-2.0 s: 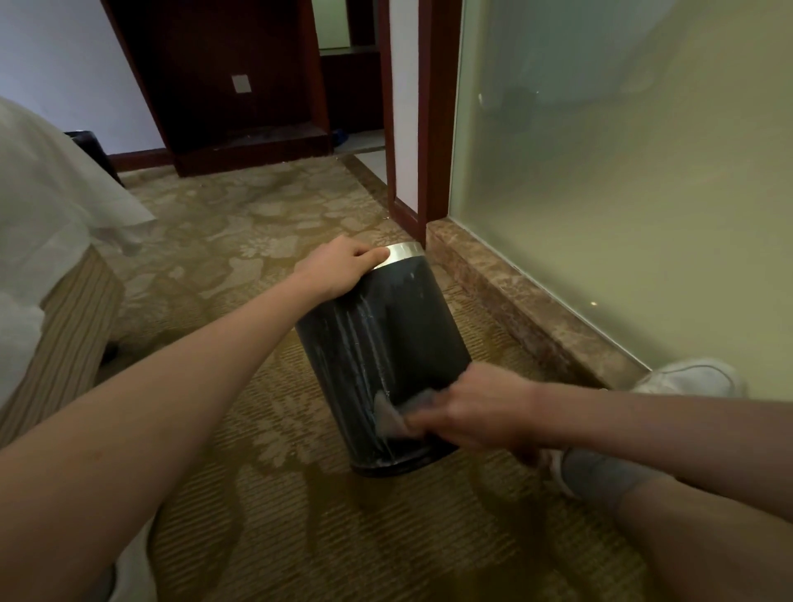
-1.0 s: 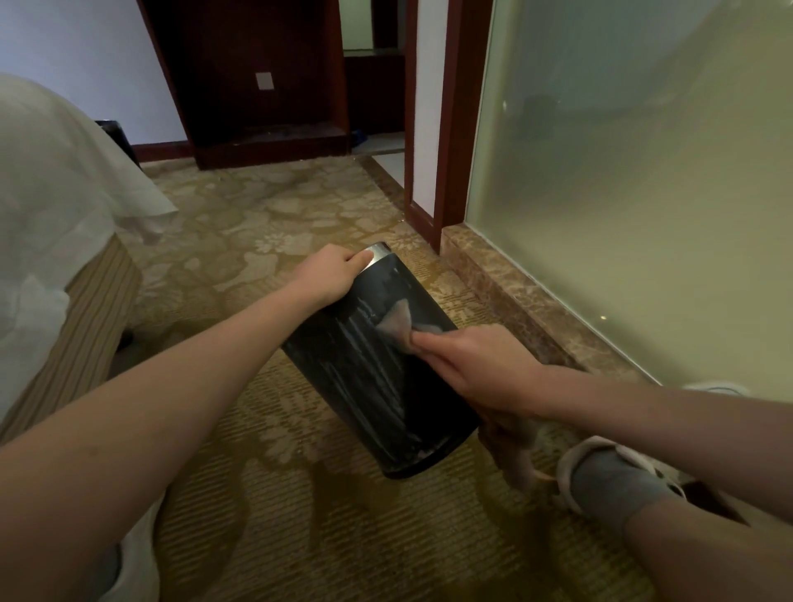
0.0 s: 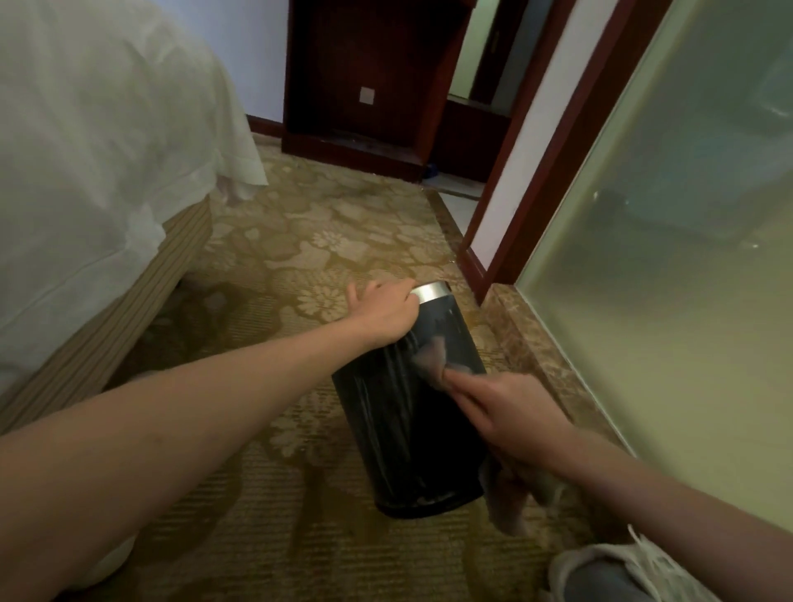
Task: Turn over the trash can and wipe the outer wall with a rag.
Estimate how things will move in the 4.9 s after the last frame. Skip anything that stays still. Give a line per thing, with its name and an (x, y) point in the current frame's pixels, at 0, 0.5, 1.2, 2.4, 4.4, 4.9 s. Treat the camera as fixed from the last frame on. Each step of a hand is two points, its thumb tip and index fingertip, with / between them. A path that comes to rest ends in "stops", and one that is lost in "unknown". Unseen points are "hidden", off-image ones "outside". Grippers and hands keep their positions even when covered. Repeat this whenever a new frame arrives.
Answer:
black trash can with silver rim: (413, 397) (410, 396) (424, 405) (417, 396) (429, 406) (433, 402)
grey and pink rag: (483, 434) (465, 446) (457, 475) (437, 443) (456, 460) (454, 488)
left hand: (405, 294)/(414, 287) (398, 295)/(412, 291) (429, 294)/(441, 287) (416, 288)/(429, 282) (436, 305)/(443, 306) (440, 305)/(435, 326)
right hand: (457, 395)/(437, 382) (437, 426)/(413, 414) (447, 480)/(416, 457) (441, 460)/(416, 431) (434, 436)/(402, 407) (466, 506)/(436, 479)

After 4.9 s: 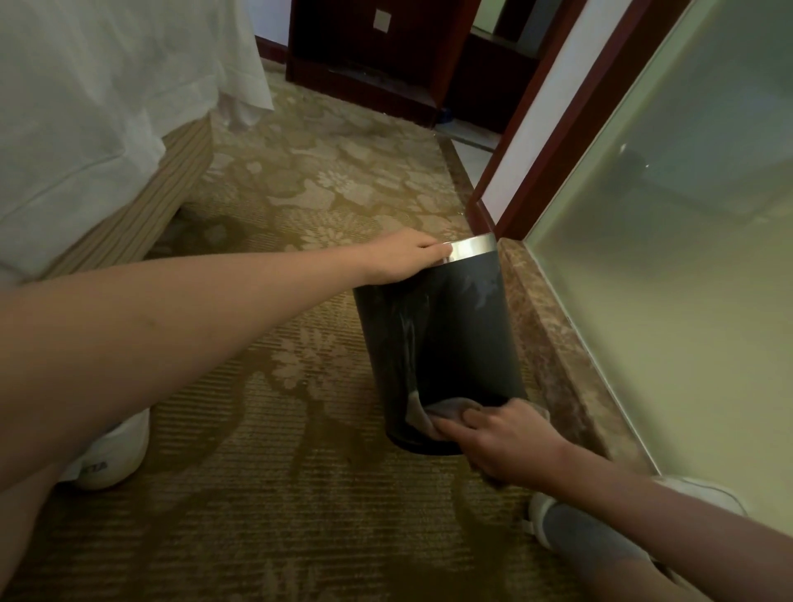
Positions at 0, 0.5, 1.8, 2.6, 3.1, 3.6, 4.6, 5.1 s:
black trash can with silver rim: (439, 343) (389, 347) (399, 341) (395, 344) (396, 341) (384, 344) (399, 349) (408, 348)
grey and pink rag: (452, 425) (443, 409) (434, 402) (474, 359) (458, 388) (455, 407) (447, 376) (455, 420)
left hand: (454, 245)/(447, 268) (459, 236)/(440, 247) (439, 237)/(463, 239) (443, 239)/(454, 239) (447, 237)/(453, 236) (436, 229)/(437, 242) (459, 243)/(454, 256) unknown
right hand: (462, 441)/(436, 415) (442, 427)/(424, 403) (406, 394)/(379, 375) (446, 315)/(433, 298) (426, 346)/(408, 326) (455, 334)/(447, 322) (428, 347)/(411, 318) (418, 368)/(394, 348)

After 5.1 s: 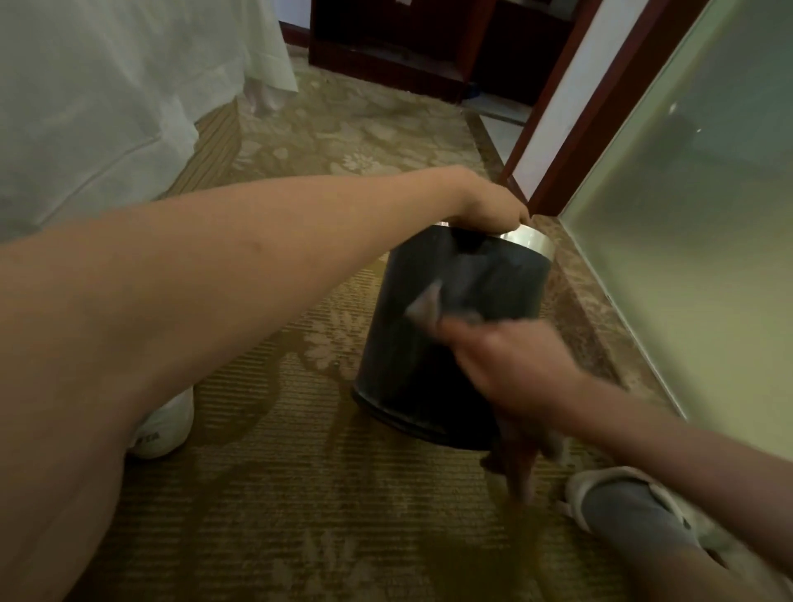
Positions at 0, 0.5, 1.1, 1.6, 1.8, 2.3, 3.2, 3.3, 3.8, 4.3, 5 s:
black trash can with silver rim: (439, 326) (447, 326) (443, 329) (446, 327) (454, 334) (457, 340) (455, 346) (453, 344) (451, 345) (460, 346) (460, 352)
grey and pink rag: (489, 397) (481, 404) (507, 445) (488, 466) (491, 465) (506, 456) (528, 297) (530, 327) (525, 368) (418, 364) (456, 369)
right hand: (450, 345)/(425, 325) (459, 325)/(437, 304) (496, 352)/(486, 343) (493, 410)/(530, 376) (504, 426)/(529, 390) (528, 415)/(548, 381) (519, 305)/(523, 310) (473, 307)/(478, 309) (531, 327)/(530, 330) (447, 331)/(448, 316) (478, 290)/(481, 286)

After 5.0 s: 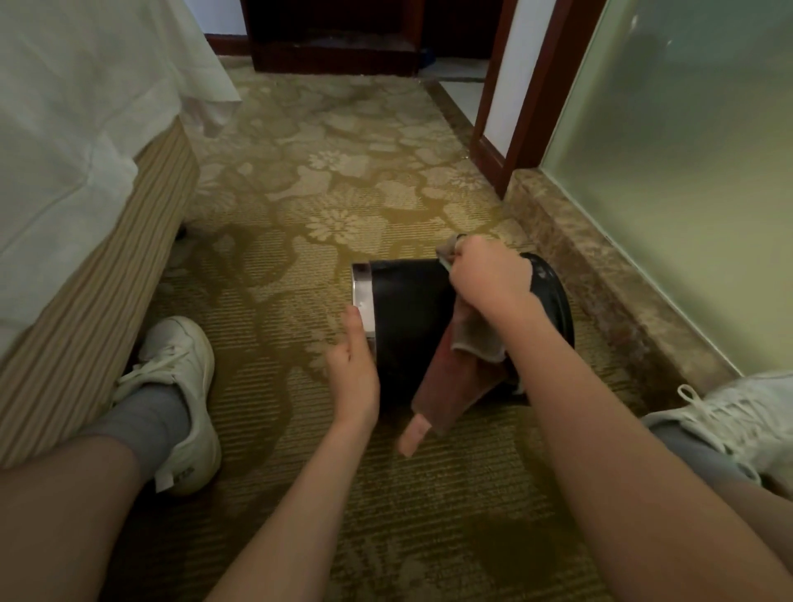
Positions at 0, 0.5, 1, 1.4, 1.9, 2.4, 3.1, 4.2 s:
black trash can with silver rim: (458, 330) (454, 331) (454, 318) (446, 303) (443, 300) (429, 306) (424, 306) (417, 294)
grey and pink rag: (461, 348) (477, 336) (418, 329) (441, 274) (502, 320) (451, 338) (487, 324) (362, 355)
left hand: (357, 303)/(385, 338) (353, 296)/(389, 332) (360, 258)/(389, 298) (351, 278)/(386, 292) (356, 284)/(377, 291) (341, 253)/(372, 274) (330, 253)/(358, 273) (319, 255)/(349, 276)
right hand: (465, 261)/(468, 256) (486, 255)/(481, 254) (417, 296)/(417, 283) (440, 286)/(439, 275) (508, 300)/(507, 292) (476, 287)/(478, 273) (499, 268)/(500, 257) (359, 328)/(357, 302)

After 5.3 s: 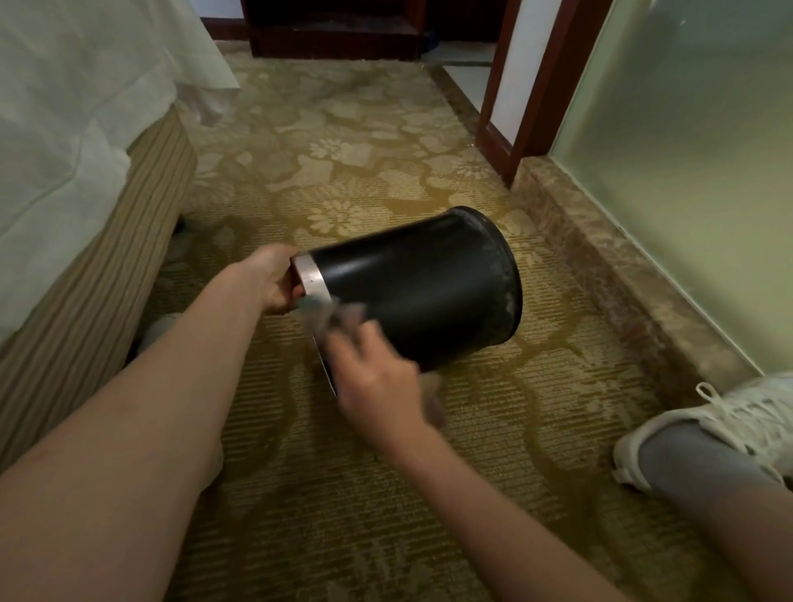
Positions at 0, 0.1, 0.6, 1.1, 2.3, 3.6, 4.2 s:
black trash can with silver rim: (411, 295) (411, 295) (403, 288) (386, 275) (394, 315) (396, 310) (399, 301)
grey and pink rag: (359, 341) (321, 354) (387, 295) (416, 294) (460, 342) (436, 350) (342, 377)
left hand: (302, 256)/(316, 263) (301, 254)/(316, 262) (300, 269)/(337, 278) (299, 265)/(334, 267) (297, 252)/(316, 266) (288, 243)/(306, 261) (290, 241)/(308, 258)
right hand: (342, 357)/(333, 333) (328, 368)/(310, 338) (376, 323)/(377, 304) (405, 294)/(408, 272) (475, 270)/(477, 258) (415, 351)/(411, 329) (344, 411)/(336, 380)

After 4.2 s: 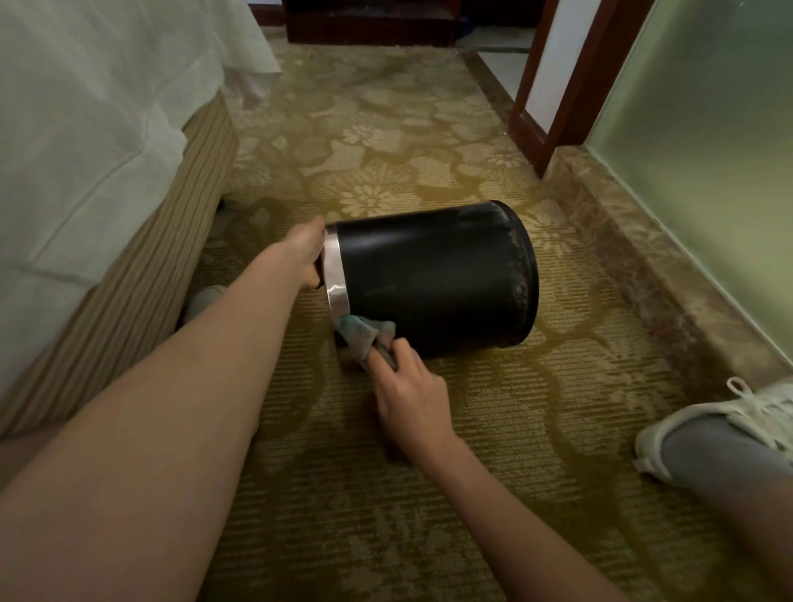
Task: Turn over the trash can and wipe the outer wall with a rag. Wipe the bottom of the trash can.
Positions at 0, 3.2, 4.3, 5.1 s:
black trash can with silver rim: (429, 281) (471, 333) (483, 332) (484, 332)
grey and pink rag: (372, 350) (703, 166) (685, 371) (628, 422)
left hand: (328, 219)/(345, 236) (428, 193)/(420, 220) (442, 210)/(438, 230) (434, 215)/(437, 225)
right hand: (372, 381)/(367, 352) (673, 27)/(628, 40) (591, 278)/(584, 287) (582, 401)/(604, 406)

